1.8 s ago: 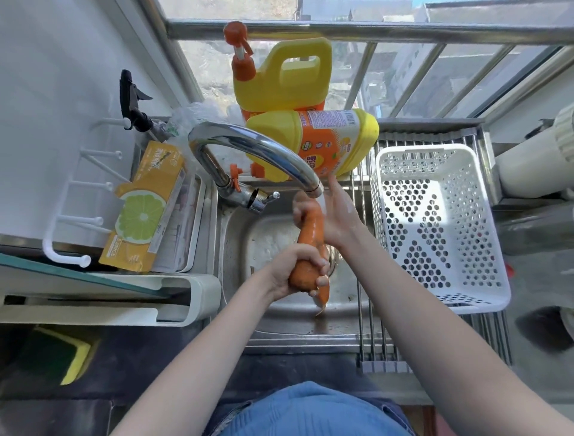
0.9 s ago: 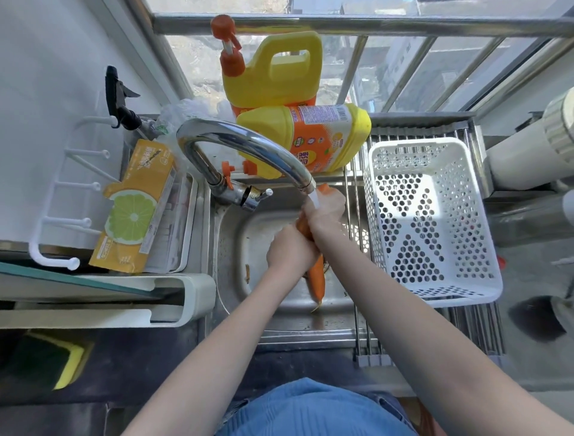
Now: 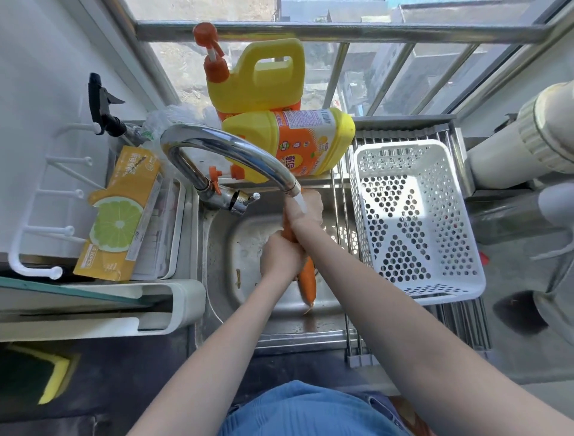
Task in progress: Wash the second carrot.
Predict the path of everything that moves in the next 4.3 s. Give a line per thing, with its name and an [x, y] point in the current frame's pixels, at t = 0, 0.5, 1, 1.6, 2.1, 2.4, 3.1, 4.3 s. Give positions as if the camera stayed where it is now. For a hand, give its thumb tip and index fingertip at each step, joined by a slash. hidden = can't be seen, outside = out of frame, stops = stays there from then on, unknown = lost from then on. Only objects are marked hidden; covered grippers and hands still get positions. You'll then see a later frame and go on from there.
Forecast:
orange carrot: [289, 230] [296, 235] [296, 237] [289, 230] [286, 253] [269, 276] [260, 279] [275, 249]
chrome faucet lever: [250, 198] [250, 198] [250, 198] [250, 198] [250, 198] [251, 199] [223, 183] [255, 193]
left hand: [295, 246]/[299, 251] [311, 254]/[310, 255] [314, 262]/[311, 254] [294, 242]/[294, 246] [299, 283]/[296, 278] [289, 264]/[282, 277] [275, 292]/[272, 291] [284, 269]/[281, 261]
right hand: [287, 194]/[285, 205] [286, 201]/[296, 197] [285, 174]/[291, 192] [289, 185]/[295, 196] [293, 195]/[283, 220] [267, 198]/[260, 203] [235, 178]/[233, 189] [289, 188]/[274, 198]

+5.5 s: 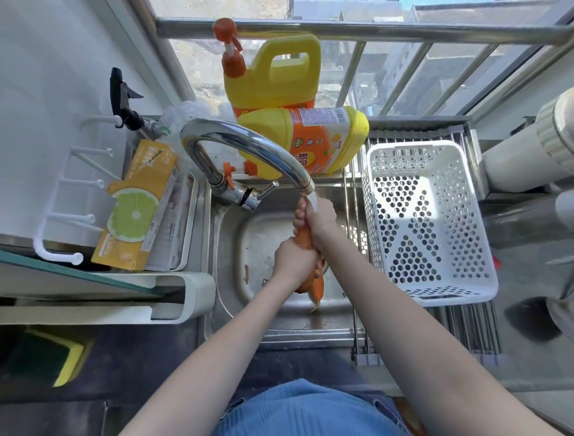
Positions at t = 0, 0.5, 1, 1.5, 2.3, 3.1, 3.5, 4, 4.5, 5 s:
orange carrot: [304, 240] [303, 250] [298, 254] [309, 248] [307, 225] [307, 224] [292, 231] [305, 242] [294, 248] [318, 224]
left hand: [312, 250]/[315, 256] [321, 262]/[318, 260] [313, 237]/[314, 261] [320, 253]/[318, 253] [320, 227]/[318, 232] [325, 232]/[320, 238] [300, 235]/[298, 235] [316, 264]/[322, 265] [307, 260]/[301, 259] [320, 242]/[317, 218]
right hand: [303, 201]/[300, 209] [291, 188]/[297, 209] [297, 195]/[290, 211] [298, 200]/[298, 208] [304, 193]/[305, 193] [294, 187]/[298, 196] [296, 192]/[302, 193] [305, 179]/[293, 193] [299, 196]/[290, 213] [309, 202]/[288, 229]

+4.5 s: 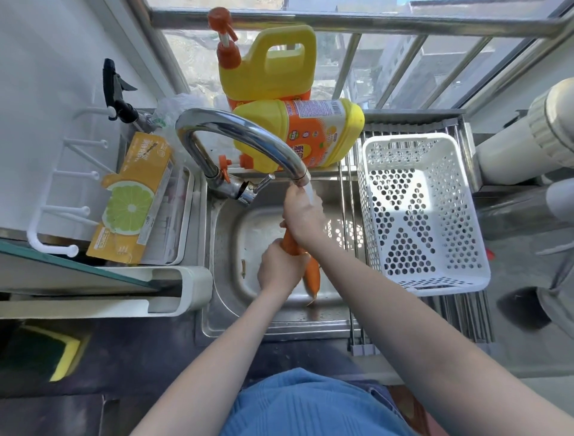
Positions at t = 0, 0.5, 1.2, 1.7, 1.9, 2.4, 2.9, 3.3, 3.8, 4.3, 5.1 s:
orange carrot: [291, 241] [314, 216] [308, 227] [296, 222] [281, 226] [302, 230] [291, 225] [276, 219] [298, 219] [287, 226] [296, 225]
left hand: [304, 253]/[297, 252] [316, 235]/[314, 211] [319, 245]/[298, 256] [304, 245]/[303, 249] [277, 241]/[280, 250] [326, 270]/[304, 266] [283, 247]/[286, 250] [266, 240]/[265, 239] [311, 249]/[304, 246] [284, 248]/[287, 249] [316, 260]/[294, 259]
right hand: [296, 189]/[287, 206] [306, 196]/[284, 222] [303, 188]/[303, 192] [304, 183]/[295, 187] [297, 190]/[292, 196] [290, 184]/[287, 190] [329, 190]/[309, 203] [294, 192]/[302, 197] [296, 176]/[287, 187] [287, 192]/[294, 189] [295, 178]/[286, 185]

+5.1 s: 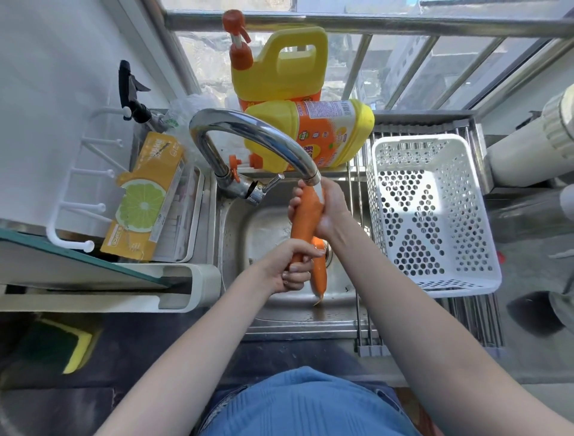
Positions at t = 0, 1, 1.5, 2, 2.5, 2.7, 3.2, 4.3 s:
orange carrot: [305, 225] [300, 229] [291, 225] [315, 209] [317, 214] [321, 229] [309, 230] [313, 230]
left hand: [324, 259]/[302, 259] [314, 282]/[293, 269] [282, 221]/[260, 202] [300, 195]/[306, 189] [326, 220]/[315, 193] [322, 207]/[324, 204] [321, 263]/[319, 245] [318, 267]/[314, 252]
right hand: [304, 178]/[295, 185] [292, 188]/[290, 199] [292, 224]/[286, 201] [330, 201]/[318, 213] [343, 203]/[321, 209] [332, 208]/[308, 215] [308, 218]/[302, 212] [312, 184]/[320, 198]

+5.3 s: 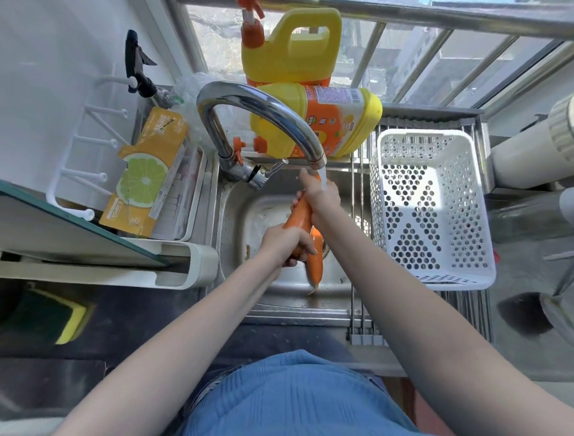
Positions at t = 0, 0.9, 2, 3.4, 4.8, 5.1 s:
orange carrot: [300, 218] [310, 209] [301, 219] [325, 198] [286, 213] [294, 213]
left hand: [311, 250]/[306, 240] [310, 236]/[310, 228] [297, 253]/[313, 244] [331, 223]/[324, 216] [299, 229]/[295, 226] [286, 205]/[281, 207]
right hand: [299, 172]/[302, 184] [296, 180]/[302, 186] [316, 165]/[316, 172] [334, 157]/[319, 168] [292, 177]/[293, 184] [301, 197]/[316, 201]

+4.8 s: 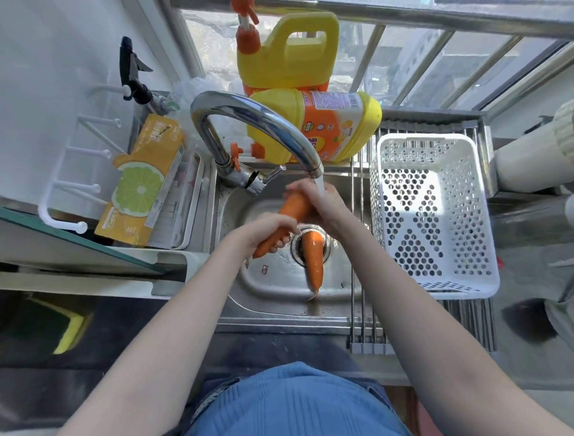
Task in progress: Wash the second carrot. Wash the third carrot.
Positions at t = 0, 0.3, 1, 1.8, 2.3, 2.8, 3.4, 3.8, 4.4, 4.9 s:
orange carrot: [284, 220] [293, 220] [276, 252] [295, 233] [305, 231] [311, 235] [307, 227] [307, 197] [307, 192] [300, 202]
orange carrot: [313, 260] [313, 260] [312, 254] [319, 247] [325, 247] [339, 242] [337, 233] [323, 223] [328, 213] [326, 217]
left hand: [298, 236]/[293, 233] [284, 211]/[280, 213] [276, 224]/[283, 244] [298, 210]/[303, 223] [322, 212]/[322, 219] [331, 239]/[333, 224] [315, 222]/[342, 227] [330, 216]/[345, 233] [321, 243]/[310, 215] [330, 234]/[328, 239]
right hand: [290, 184]/[291, 190] [299, 203]/[314, 207] [296, 254]/[327, 240] [318, 235]/[337, 234] [314, 199]/[312, 205] [294, 194]/[298, 205] [292, 191]/[290, 193] [318, 166]/[312, 176] [333, 167]/[334, 180] [329, 155]/[322, 168]

